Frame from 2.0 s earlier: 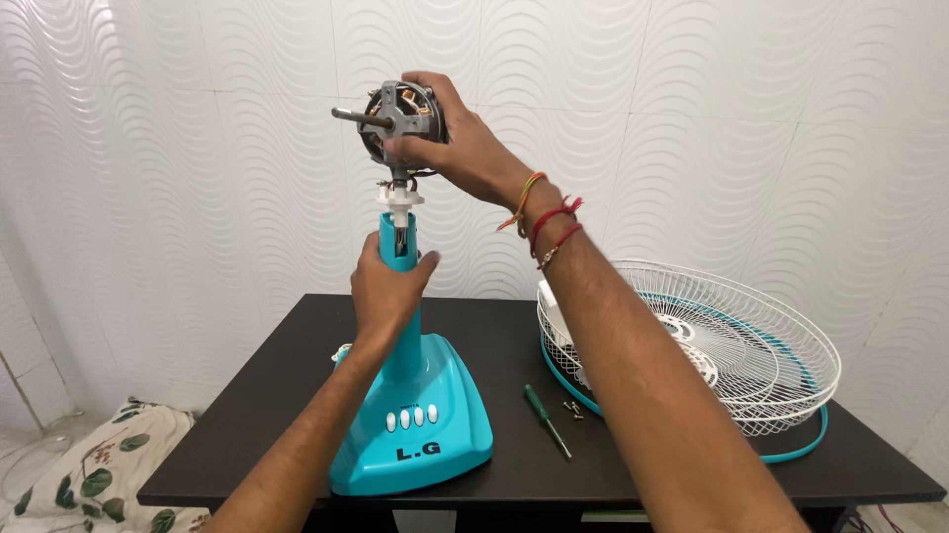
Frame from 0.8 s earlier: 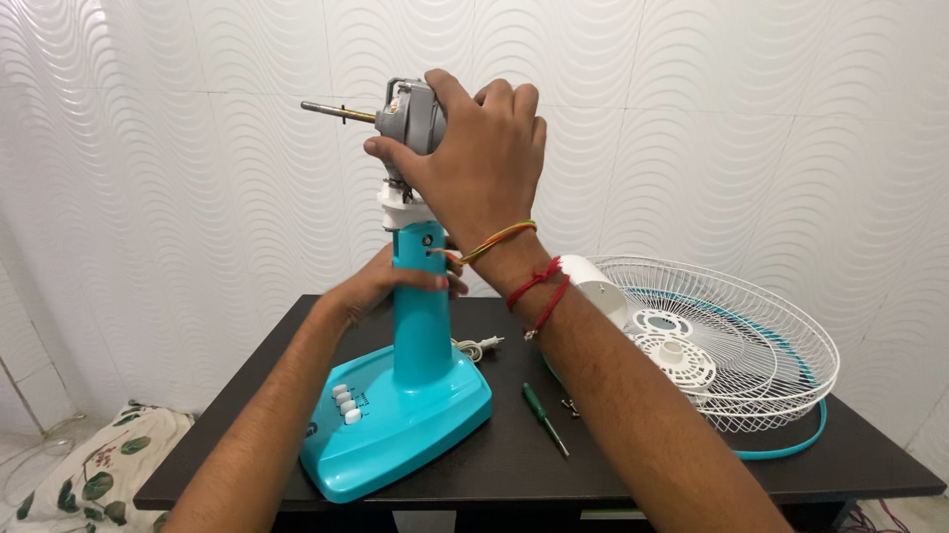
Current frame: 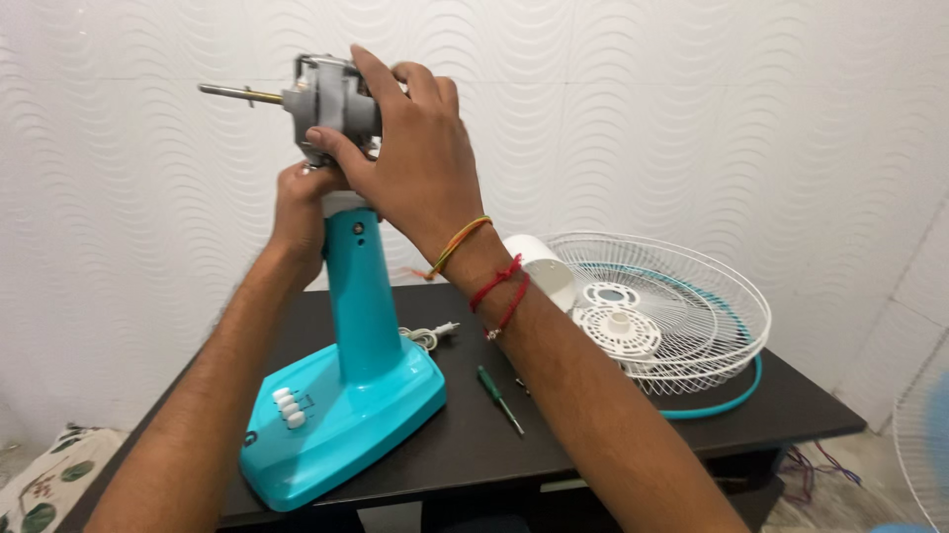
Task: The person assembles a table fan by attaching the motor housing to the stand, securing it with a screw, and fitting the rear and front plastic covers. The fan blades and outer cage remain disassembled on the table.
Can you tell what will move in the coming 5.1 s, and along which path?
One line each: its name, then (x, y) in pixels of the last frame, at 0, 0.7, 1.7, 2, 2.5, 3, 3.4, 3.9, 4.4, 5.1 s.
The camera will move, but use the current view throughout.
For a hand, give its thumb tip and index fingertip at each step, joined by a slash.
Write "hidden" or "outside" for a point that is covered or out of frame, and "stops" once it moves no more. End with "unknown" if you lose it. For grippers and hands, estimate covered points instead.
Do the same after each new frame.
round white perforated cover: (617, 332) (608, 329) (657, 310) stops
white wing-knob screw: hidden hidden (605, 348) (605, 348) (608, 332) (506, 316) (411, 316) (395, 261) (371, 256) (354, 252)
left hand: (342, 169)/(370, 178) (348, 171)/(362, 170) (342, 174)/(355, 175) (347, 172)/(362, 178) (350, 171)/(373, 165) (353, 173)/(371, 184) (342, 183)/(355, 193) (342, 187)/(358, 197) stops
right hand: (311, 140)/(356, 46) (610, 354)/(606, 301) (638, 332)/(647, 290) (610, 317)/(612, 299) (612, 346)/(607, 337) (504, 325)/(484, 297) (407, 334)/(391, 301) (388, 282)/(390, 248) (362, 274)/(373, 239) (367, 267)/(365, 234)

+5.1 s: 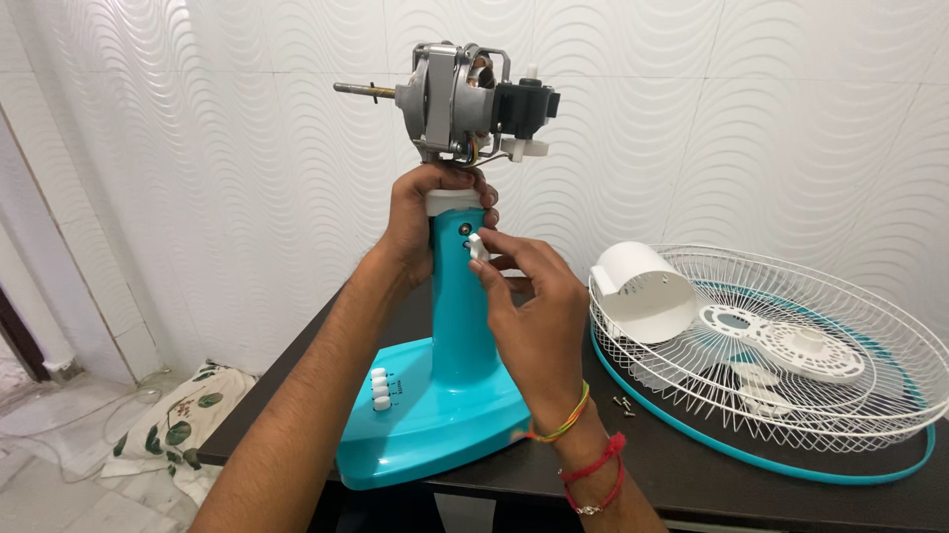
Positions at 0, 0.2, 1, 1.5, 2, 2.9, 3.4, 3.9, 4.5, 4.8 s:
grey metal fan motor: (457, 104) (456, 102) (450, 99) (449, 99) (447, 102) (445, 142) (448, 139) (447, 137) (445, 125) (447, 113)
white wing-knob screw: (476, 249) (499, 249) (603, 387) (604, 397) (616, 407) stops
green-handled screwdriver: (595, 419) (595, 419) (595, 419) (586, 402) (583, 385) (522, 313) (516, 307) (517, 307) (503, 297) (504, 294)
right hand: (476, 263)/(479, 229) (498, 268)/(504, 233) (601, 396)/(596, 384) (590, 406)/(591, 403) (584, 400)/(594, 386) (493, 290)/(514, 291) (483, 291)/(502, 285) (481, 284)/(500, 272) (471, 278)/(485, 272) (474, 283)/(485, 279)

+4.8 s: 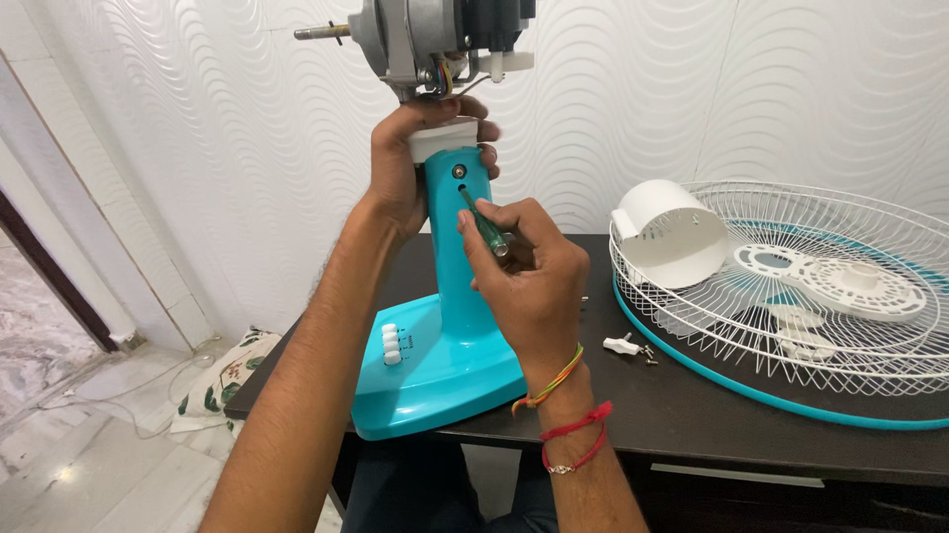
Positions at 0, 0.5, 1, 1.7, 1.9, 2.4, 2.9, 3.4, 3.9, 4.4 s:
grey metal fan motor: (423, 33) (424, 28) (421, 28) (423, 17) (424, 19) (429, 18) (420, 2) stops
green-handled screwdriver: (483, 224) (483, 226) (487, 234) (491, 218) (503, 209) (514, 231) (570, 199) (502, 189) (479, 195) (484, 207)
left hand: (443, 107)/(481, 109) (478, 134)/(466, 126) (481, 125)/(466, 128) (484, 124)/(468, 123) (482, 125)/(460, 122) (483, 122)/(463, 128) (473, 107)/(480, 105) stops
right hand: (463, 221)/(475, 217) (465, 223)/(479, 218) (467, 225)/(478, 227) (467, 212)/(475, 192) (475, 205)/(489, 186) (486, 221)/(498, 199) (547, 202)/(573, 185) (485, 198)/(503, 173) (463, 190)/(477, 174) (466, 199)/(480, 191)

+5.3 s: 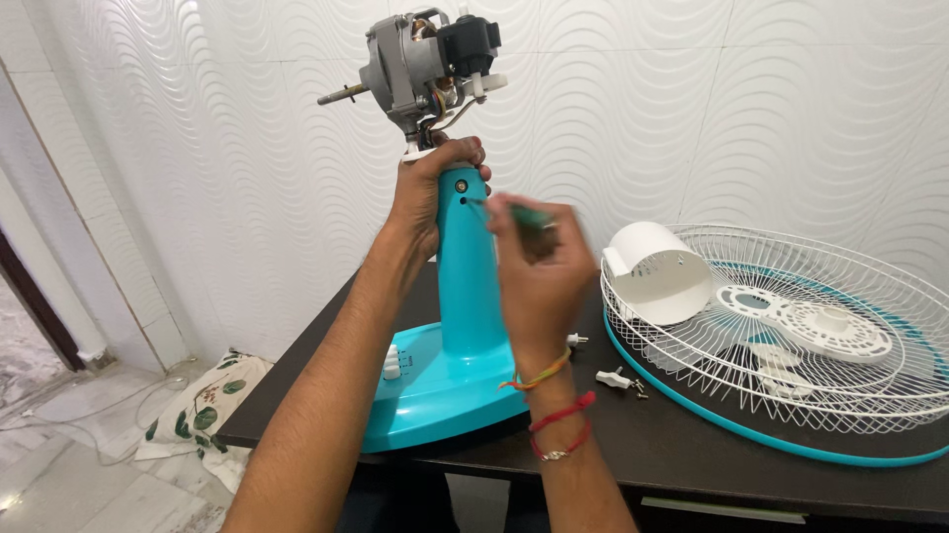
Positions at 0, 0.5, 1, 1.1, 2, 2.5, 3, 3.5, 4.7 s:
turquoise fan stand: (467, 345) (466, 344) (467, 347) (466, 348) (468, 348) (468, 348) (470, 357) stops
grey metal fan motor: (415, 67) (415, 70) (419, 72) (418, 73) (418, 73) (417, 72) (424, 77) (437, 86) (439, 89)
white wing-knob screw: (614, 379) (614, 379) (611, 381) (611, 382) (608, 384) (604, 365) (517, 250) (496, 239) (489, 234)
green-handled screwdriver: (516, 215) (597, 263) (566, 386) (566, 387) (566, 398) (566, 398) (566, 398) hidden hidden
left hand: (471, 144)/(474, 150) (470, 146)/(473, 151) (470, 149)/(469, 137) (470, 149)/(473, 134) (472, 151)/(478, 137) (473, 151)/(478, 137) (480, 158)/(488, 144) (487, 174)/(496, 157) (489, 176)/(497, 160)
right hand: (498, 209)/(508, 202) (582, 261)/(605, 259) (556, 386)/(572, 374) (554, 388)/(572, 378) (604, 387)/(626, 396) (600, 372)/(620, 381) (522, 265)/(515, 249) (499, 253)/(494, 240) (490, 250)/(488, 240)

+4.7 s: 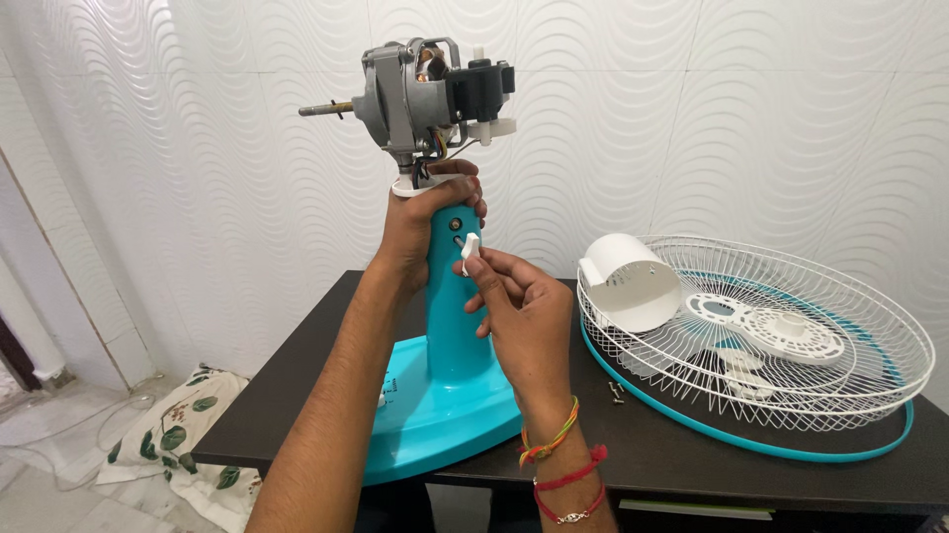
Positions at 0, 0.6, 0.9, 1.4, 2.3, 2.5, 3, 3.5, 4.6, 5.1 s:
right hand: (470, 264)/(467, 253) (460, 250)/(457, 265) (454, 252)/(469, 222) (457, 247)/(465, 278) (465, 250)/(469, 235) (461, 259)/(459, 277) (466, 255)/(471, 211) (467, 261)/(459, 224) (423, 259)/(488, 225) (446, 276)/(454, 236)

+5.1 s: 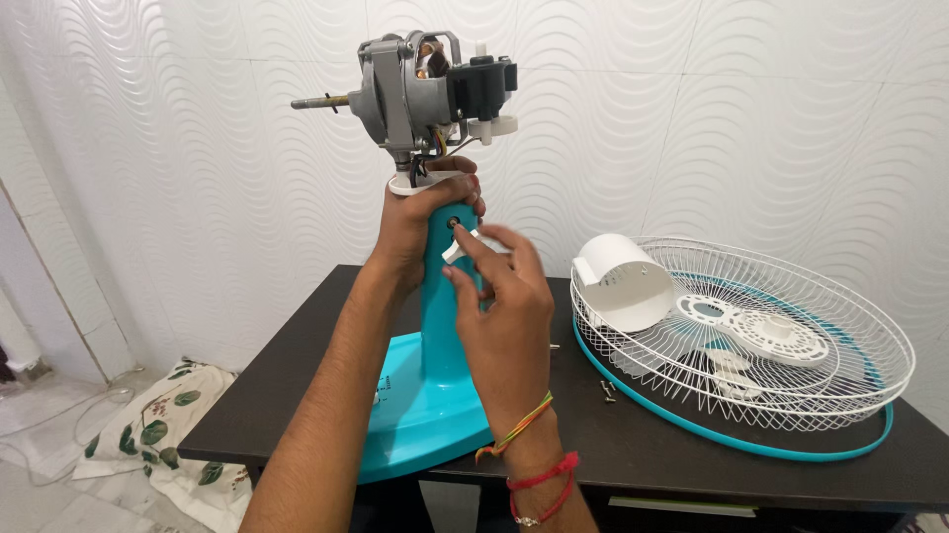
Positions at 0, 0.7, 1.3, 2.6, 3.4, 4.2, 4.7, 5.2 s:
right hand: (445, 270)/(454, 230) (438, 246)/(467, 237) (476, 215)/(441, 269) (453, 270)/(476, 236) (468, 295)/(460, 258) (459, 288)/(473, 227) (443, 257)/(459, 271) (456, 277)/(466, 217)

